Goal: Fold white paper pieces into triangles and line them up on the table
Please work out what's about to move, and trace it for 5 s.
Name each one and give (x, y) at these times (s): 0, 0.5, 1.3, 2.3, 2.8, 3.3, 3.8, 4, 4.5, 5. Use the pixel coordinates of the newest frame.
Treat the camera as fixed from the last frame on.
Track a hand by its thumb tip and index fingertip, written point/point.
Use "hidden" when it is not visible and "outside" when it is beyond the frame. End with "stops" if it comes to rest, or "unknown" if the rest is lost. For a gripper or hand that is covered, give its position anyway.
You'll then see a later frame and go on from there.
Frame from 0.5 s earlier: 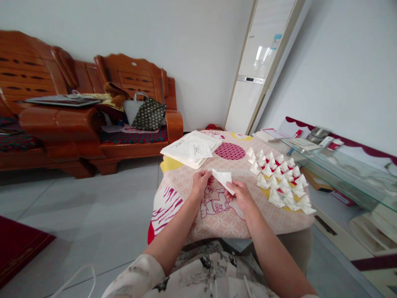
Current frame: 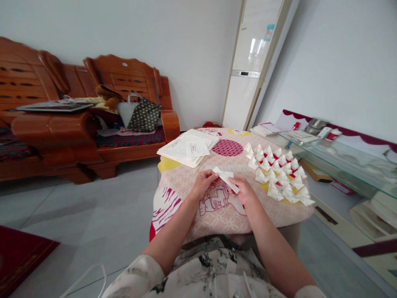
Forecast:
white folded paper piece: (226, 178) (225, 177) (225, 178) (223, 178) (222, 177) (220, 171) (219, 173) (218, 172) (221, 172) (224, 178)
left hand: (221, 174)/(219, 178) (223, 177)/(221, 180) (223, 176)/(221, 179) (224, 179)/(222, 180) (220, 178)/(217, 177) (219, 175)/(220, 175) (218, 172)/(217, 178) (218, 174)/(218, 179) (219, 180)/(220, 177) (222, 184)/(225, 179)
right hand: (228, 179)/(228, 183) (227, 179)/(227, 185) (226, 179)/(224, 183) (223, 180)/(222, 183) (227, 176)/(229, 183) (227, 176)/(224, 175) (223, 180)/(221, 174) (223, 178)/(221, 174) (229, 176)/(227, 168) (229, 180)/(225, 179)

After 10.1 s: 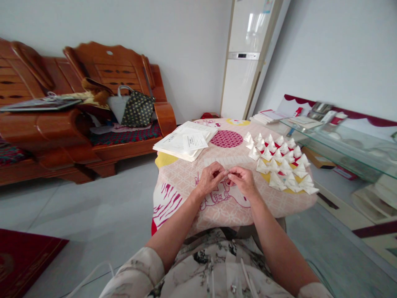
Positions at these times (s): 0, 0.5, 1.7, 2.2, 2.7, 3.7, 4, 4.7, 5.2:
white folded paper piece: (227, 175) (227, 169) (224, 164) (225, 163) (233, 169) (229, 173) (228, 175) stops
left hand: (227, 172)/(223, 176) (220, 165)/(223, 163) (222, 171)/(219, 158) (220, 168)/(217, 156) (227, 173)/(230, 166) (232, 177)/(231, 168) (230, 175)/(228, 170) (227, 172)/(226, 173) (225, 173)/(225, 174)
right hand: (227, 175)/(227, 176) (234, 171)/(235, 171) (235, 174)/(234, 168) (237, 170)/(235, 165) (235, 164)/(236, 163) (234, 171)/(233, 170) (233, 170)/(231, 172) (226, 172)/(228, 174) (228, 173)/(232, 178)

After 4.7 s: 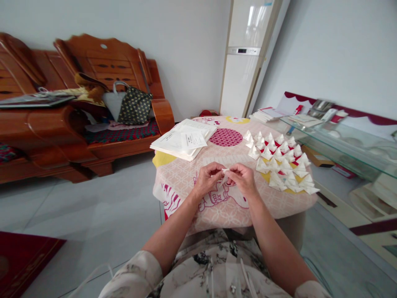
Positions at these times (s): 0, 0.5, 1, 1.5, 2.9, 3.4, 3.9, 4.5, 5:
white folded paper piece: (225, 173) (226, 174) (226, 173) (226, 174) (223, 178) (227, 177) (226, 178) (221, 167) (219, 168)
left hand: (226, 172)/(225, 173) (225, 173)/(224, 174) (224, 174)/(223, 176) (223, 175)/(224, 177) (224, 168)/(220, 174) (228, 172)/(220, 180) (226, 173)/(220, 180) (221, 176)/(219, 155) (223, 177)/(220, 157)
right hand: (225, 172)/(228, 174) (227, 173)/(232, 178) (229, 173)/(232, 178) (230, 172)/(228, 177) (225, 172)/(226, 177) (231, 169)/(232, 174) (230, 171)/(235, 180) (225, 175)/(225, 182) (225, 177)/(225, 183)

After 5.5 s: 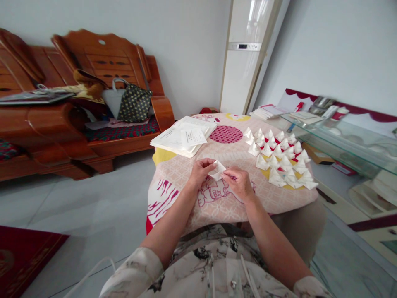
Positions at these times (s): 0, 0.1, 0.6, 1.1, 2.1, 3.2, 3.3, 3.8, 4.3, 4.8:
white folded paper piece: (217, 170) (217, 170) (223, 173) (221, 168) (221, 165) (223, 164) (222, 162) (227, 170) (223, 174) (222, 174)
left hand: (219, 165)/(217, 165) (220, 166)/(218, 166) (221, 168)/(222, 163) (223, 168)/(218, 157) (223, 171)/(221, 174) (219, 166)/(213, 167) (218, 165)/(213, 166) (224, 170)/(218, 171) stops
right hand: (222, 175)/(222, 179) (223, 174)/(222, 178) (228, 170)/(227, 174) (230, 166)/(232, 164) (220, 174)/(223, 181) (224, 173)/(228, 180) (224, 172)/(226, 173) (230, 166)/(229, 166) (225, 168)/(226, 172) (223, 170)/(225, 172)

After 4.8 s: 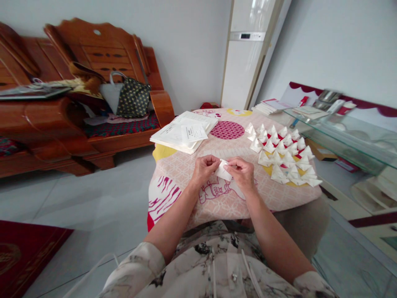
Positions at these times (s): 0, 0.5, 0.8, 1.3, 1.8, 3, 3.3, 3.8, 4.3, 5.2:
right hand: (225, 166)/(227, 169) (224, 168)/(223, 170) (224, 166)/(224, 170) (224, 166)/(224, 170) (222, 167)/(223, 167) (227, 166)/(228, 175) (229, 166)/(231, 176) (225, 167)/(223, 168) (231, 165)/(229, 167) (233, 165)/(233, 166)

